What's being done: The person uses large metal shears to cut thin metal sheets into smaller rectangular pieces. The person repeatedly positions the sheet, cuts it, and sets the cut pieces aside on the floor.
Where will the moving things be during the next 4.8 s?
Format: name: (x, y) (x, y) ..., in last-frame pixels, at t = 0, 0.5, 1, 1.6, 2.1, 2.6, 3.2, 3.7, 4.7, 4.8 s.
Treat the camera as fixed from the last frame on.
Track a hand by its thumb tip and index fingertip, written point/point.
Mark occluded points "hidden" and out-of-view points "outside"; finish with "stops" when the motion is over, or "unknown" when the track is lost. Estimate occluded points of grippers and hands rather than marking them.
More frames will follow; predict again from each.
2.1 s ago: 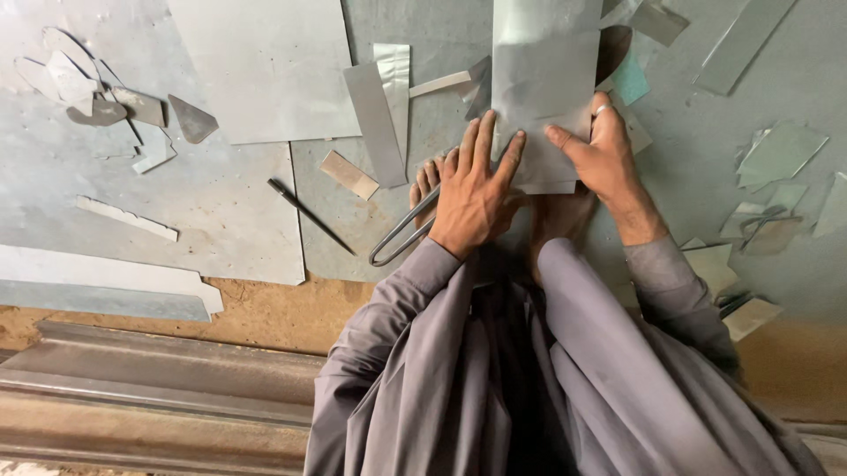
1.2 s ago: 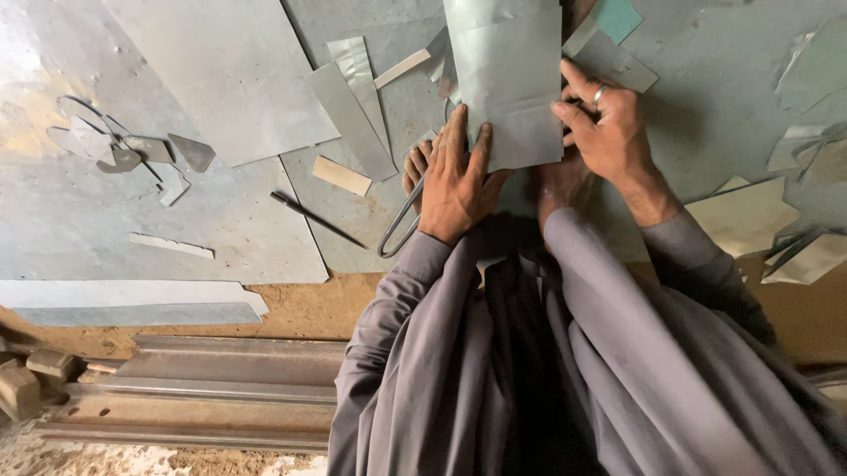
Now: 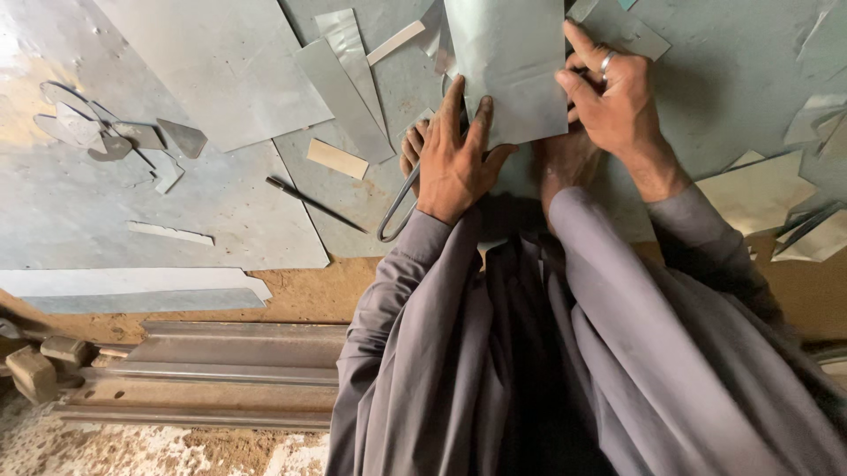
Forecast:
large metal shears: (416, 175) (416, 175) (416, 175) (416, 175) (416, 175) (471, 87) (493, 89) (496, 81) (504, 73) (504, 69)
long metal sheet: (500, 20) (487, 41) (503, 38) (525, 62) (547, 44) (520, 30) (480, 10) (457, 14) (396, 8) (391, 7)
rectangular metal plate: (512, 73) (517, 78) (518, 77) (535, 93) (547, 87) (593, 61) (643, 33) (641, 38) (640, 30) (641, 29)
left hand: (513, 149)/(487, 97) (502, 151)/(490, 97) (504, 151)/(490, 98) (501, 154)/(485, 114) (476, 158)/(465, 125) (402, 246)/(399, 238) (413, 239)/(416, 212) (415, 249)/(429, 217) (418, 217)/(399, 206) (418, 214)/(398, 207)
right hand: (561, 74)/(566, 23) (567, 71)/(569, 24) (524, 73)/(548, 39) (550, 48)/(560, 58) (566, 53)/(570, 48) unknown

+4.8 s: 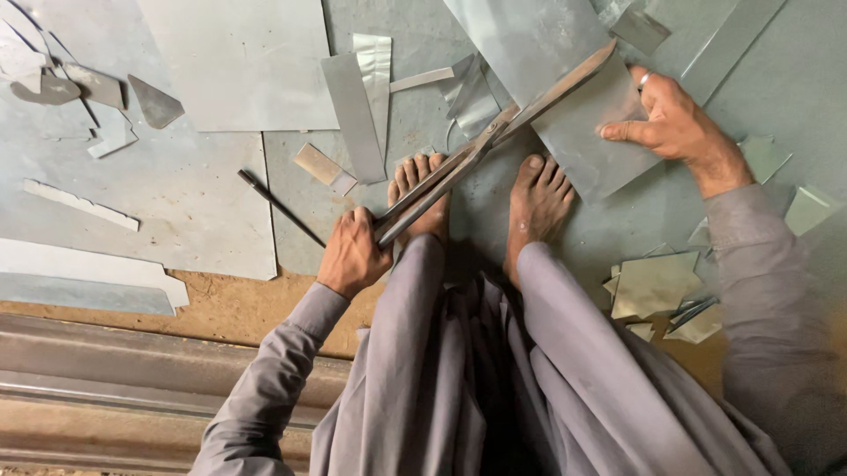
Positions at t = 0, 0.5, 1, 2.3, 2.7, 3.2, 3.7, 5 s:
large metal shears: (496, 130) (492, 139) (492, 135) (458, 38) (495, 39) stops
long metal sheet: (529, 40) (521, 34) (515, 30) outside stops
rectangular metal plate: (596, 132) (591, 135) (590, 134) (600, 124) (600, 127) (585, 124) (583, 126) (654, 119)
narrow metal strip: (353, 118) (353, 118) (353, 118) (353, 118) (353, 118) (357, 101) outside (486, 116)
left hand: (386, 239)/(366, 227) (392, 234)/(363, 228) (394, 231)/(368, 227) (399, 205)/(373, 203) (450, 201)/(404, 158) (374, 118)/(334, 123) outside (479, 143)/(463, 108)
right hand: (602, 136)/(639, 106) (603, 136)/(651, 114) (603, 134)/(625, 97) (596, 137)/(619, 108) (569, 139)/(620, 111) (567, 143)/(623, 113) (566, 144)/(622, 116) (501, 150)/(520, 108)

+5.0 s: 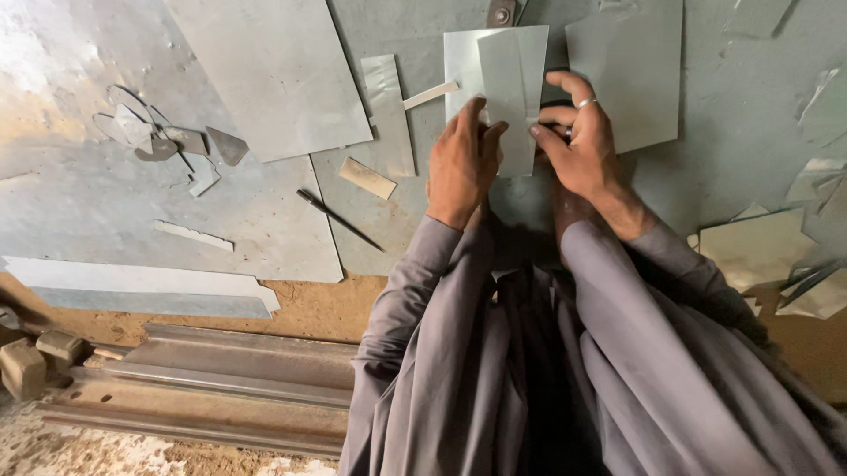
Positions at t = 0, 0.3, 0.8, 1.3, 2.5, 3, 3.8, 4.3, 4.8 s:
large metal shears: (502, 15) (502, 15) hidden hidden hidden (491, 17) (506, 120) stops
rectangular metal plate: (474, 86) (490, 89) (490, 84) (490, 91) (486, 90) (552, 23) (533, 19) (529, 38) (527, 35)
narrow metal strip: (507, 100) (515, 98) (527, 96) (525, 103) (520, 98) (608, 22) (597, 19) (584, 46) (585, 42)
left hand: (505, 129)/(483, 97) (521, 183)/(511, 101) (523, 182)/(526, 101) (521, 181)/(525, 105) (513, 179)/(517, 107) (448, 235)/(439, 207) (435, 275)/(425, 247) (424, 274)/(433, 248) (437, 274)/(420, 232)
right hand: (533, 131)/(548, 82) (544, 136)/(554, 62) (544, 133)/(552, 60) (539, 133)/(545, 60) (531, 145)/(547, 62) (614, 58)/outside (599, 41)/outside (584, 62)/outside (588, 68)/outside

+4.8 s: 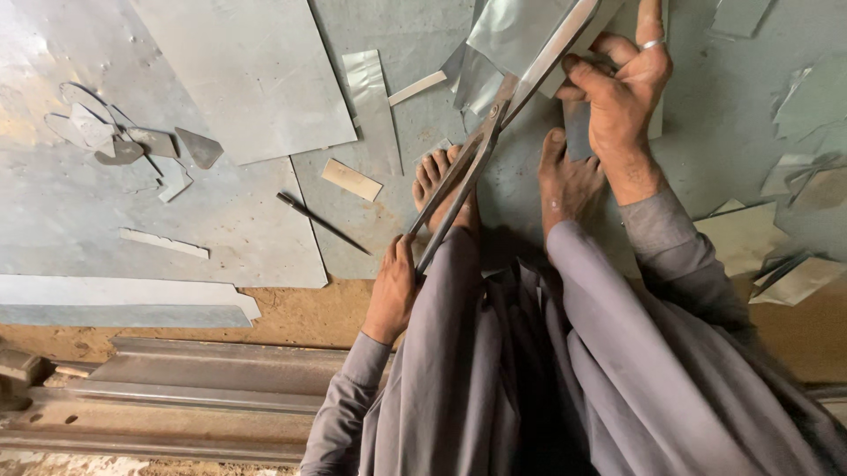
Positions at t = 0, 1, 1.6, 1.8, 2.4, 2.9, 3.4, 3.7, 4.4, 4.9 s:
large metal shears: (496, 114) (508, 104) (524, 94) (534, 101) (531, 106) (535, 97) (547, 76) (538, 72) stops
rectangular metal plate: (519, 29) (524, 10) (538, 13) (526, 45) (527, 32) (528, 24) (516, 9) (516, 9) (514, 23) (522, 132)
narrow metal strip: (580, 37) outside (610, 17) (597, 50) (596, 46) (592, 48) (619, 57) (465, 148) (341, 127) (507, 118)
left hand: (429, 274)/(410, 232) (425, 244)/(405, 241) (427, 237)/(409, 239) (448, 246)/(425, 239) (445, 240)/(423, 239) (445, 229)/(426, 228) (464, 223)/(424, 227) (454, 174)/(439, 169) (353, 151)/(345, 140) (502, 144)/(487, 118)
right hand: (579, 64)/outside (570, 57)/outside (583, 81)/outside (564, 103)/(633, 22) (556, 108)/(633, 28) (559, 105)/(634, 28) (582, 130)/(658, 46) (488, 186)/(496, 131) (538, 39)/outside (545, 109)/(554, 84)

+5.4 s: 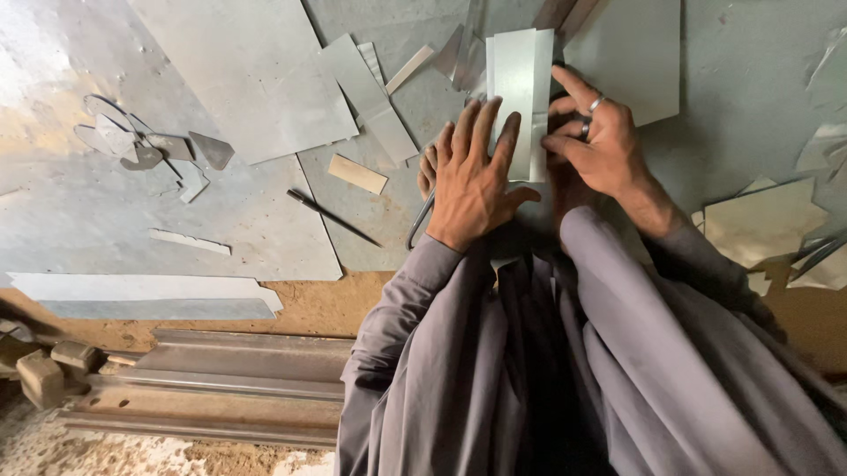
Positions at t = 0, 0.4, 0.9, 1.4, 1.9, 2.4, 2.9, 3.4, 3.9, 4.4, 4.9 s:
large metal shears: (556, 24) (556, 24) (556, 24) (556, 24) (522, 61) (485, 113) (500, 94) (498, 93) (497, 89) (498, 91) (486, 98)
rectangular metal plate: (510, 103) (503, 88) (499, 93) (500, 88) (564, 33) outside (540, 12) (537, 12) outside outside (539, 5)
narrow metal strip: (516, 103) (529, 106) (527, 117) (528, 113) (602, 38) outside (590, 15) (589, 18) outside outside (620, 2)
left hand: (530, 187)/(510, 116) (530, 189)/(532, 117) (527, 187)/(531, 118) (526, 187)/(532, 115) (435, 233)/(433, 199) (432, 268)/(410, 237) (436, 260)/(430, 230) (437, 269)/(437, 234) (437, 236)/(414, 225) (432, 226)/(411, 223) (443, 230)/(424, 235)
right hand: (549, 140)/(557, 68) (548, 139)/(553, 67) (550, 130)/(551, 65) (541, 146)/(554, 64) (602, 63)/outside outside (592, 28)/outside (594, 40)/outside (590, 35)/outside (589, 33)/outside (584, 56)/outside

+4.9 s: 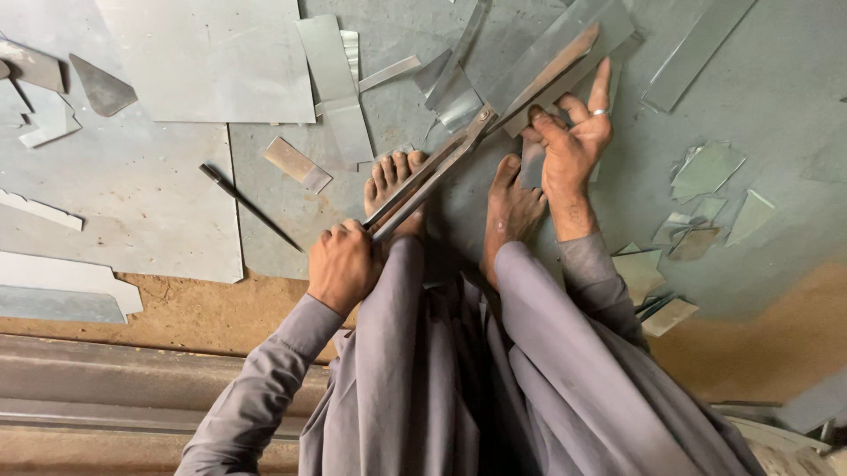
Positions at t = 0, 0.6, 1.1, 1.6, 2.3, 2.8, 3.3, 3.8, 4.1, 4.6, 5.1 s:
large metal shears: (482, 120) (468, 130) (466, 131) (466, 133) (494, 104) (605, 96) (605, 96) (605, 96) (605, 96) hidden hidden
rectangular metal plate: (562, 132) (562, 132) (562, 132) (562, 132) (562, 132) (562, 132) (581, 116) (560, 98) (520, 71) (533, 84) (527, 88)
rectangular metal plate: (536, 59) (525, 61) (521, 63) (519, 65) (524, 30) (524, 30) (524, 30) (524, 30) (524, 30) (524, 30) hidden
narrow metal strip: (569, 82) (554, 84) (547, 89) (544, 90) (549, 112) (433, 157) (282, 91) (388, 135) (481, 115) (491, 124) (494, 123)
narrow metal strip: hidden hidden hidden hidden hidden (451, 163) (312, 80) stops
left hand: (378, 241)/(354, 242) (379, 227)/(354, 235) (385, 227)/(359, 234) (381, 228)/(358, 229) (397, 223)/(352, 217) (437, 160)/(419, 156) (293, 103)/(282, 110) (380, 154)/(367, 125) (473, 128)/(465, 90) (466, 205)/(490, 110) (461, 193)/(496, 107)
right hand: (537, 114)/(603, 63) (521, 124)/(587, 72) (516, 128)/(579, 77) (510, 129)/(574, 80) (528, 154)/(585, 103) (468, 197)/(474, 149) (572, 141)/(584, 125) (542, 145)/(542, 124) (491, 138)/(509, 106) (500, 153)/(531, 90) (496, 154)/(528, 93)

